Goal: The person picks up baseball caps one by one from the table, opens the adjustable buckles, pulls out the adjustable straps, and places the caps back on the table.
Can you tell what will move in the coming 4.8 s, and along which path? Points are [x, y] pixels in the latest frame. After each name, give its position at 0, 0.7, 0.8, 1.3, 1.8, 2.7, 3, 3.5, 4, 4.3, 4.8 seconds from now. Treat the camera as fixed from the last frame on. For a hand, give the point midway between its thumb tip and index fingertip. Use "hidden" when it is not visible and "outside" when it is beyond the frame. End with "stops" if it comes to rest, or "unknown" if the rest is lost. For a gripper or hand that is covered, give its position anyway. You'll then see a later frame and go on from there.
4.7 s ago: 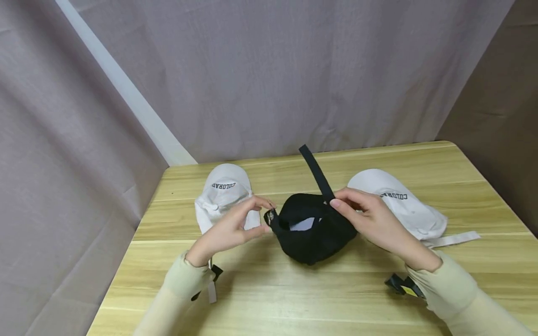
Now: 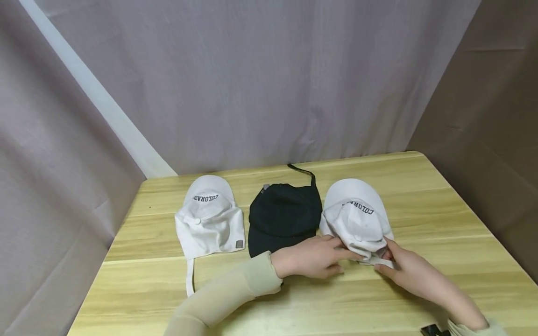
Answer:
white Colorado baseball cap: [356, 220] [358, 222] [358, 223] [359, 216] [363, 207] [365, 211] [367, 206] [366, 213] [363, 224] [362, 224] [363, 220]
left hand: [360, 263] [360, 266] [360, 265] [361, 239] [375, 240] [360, 237] [363, 242] [361, 233] [363, 246] [364, 248] [360, 237]
right hand: [382, 257] [388, 263] [388, 264] [391, 249] [395, 241] [397, 247] [402, 244] [407, 233] [386, 254] [386, 257] [385, 248]

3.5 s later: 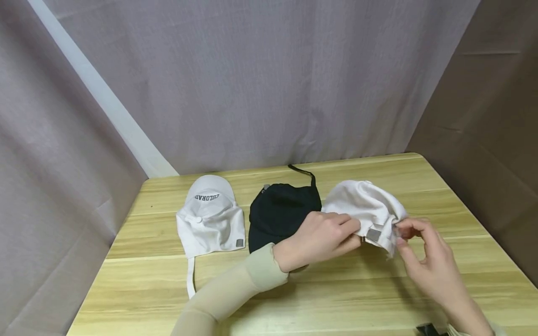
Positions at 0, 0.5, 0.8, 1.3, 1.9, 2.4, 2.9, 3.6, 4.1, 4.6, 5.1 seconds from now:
white Colorado baseball cap: [365, 212] [362, 223] [361, 224] [362, 219] [356, 220] [358, 217] [356, 222] [357, 219] stops
left hand: [360, 232] [362, 245] [363, 247] [358, 235] [359, 246] [358, 236] [357, 239] [360, 231] [360, 235] [351, 230] [330, 205]
right hand: [405, 232] [385, 253] [385, 255] [383, 247] [377, 247] [380, 243] [377, 251] [384, 251] [388, 249] [389, 246] [394, 252]

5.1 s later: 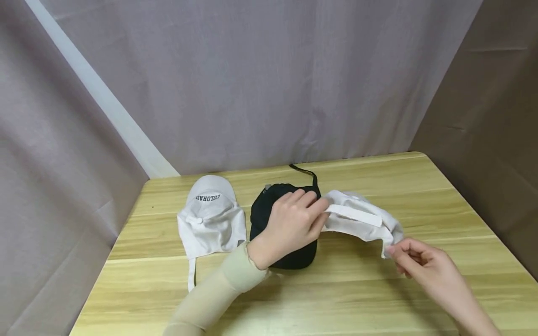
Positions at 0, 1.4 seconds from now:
white Colorado baseball cap: [360, 217] [365, 259]
left hand: [332, 206] [330, 330]
right hand: [397, 253] [414, 294]

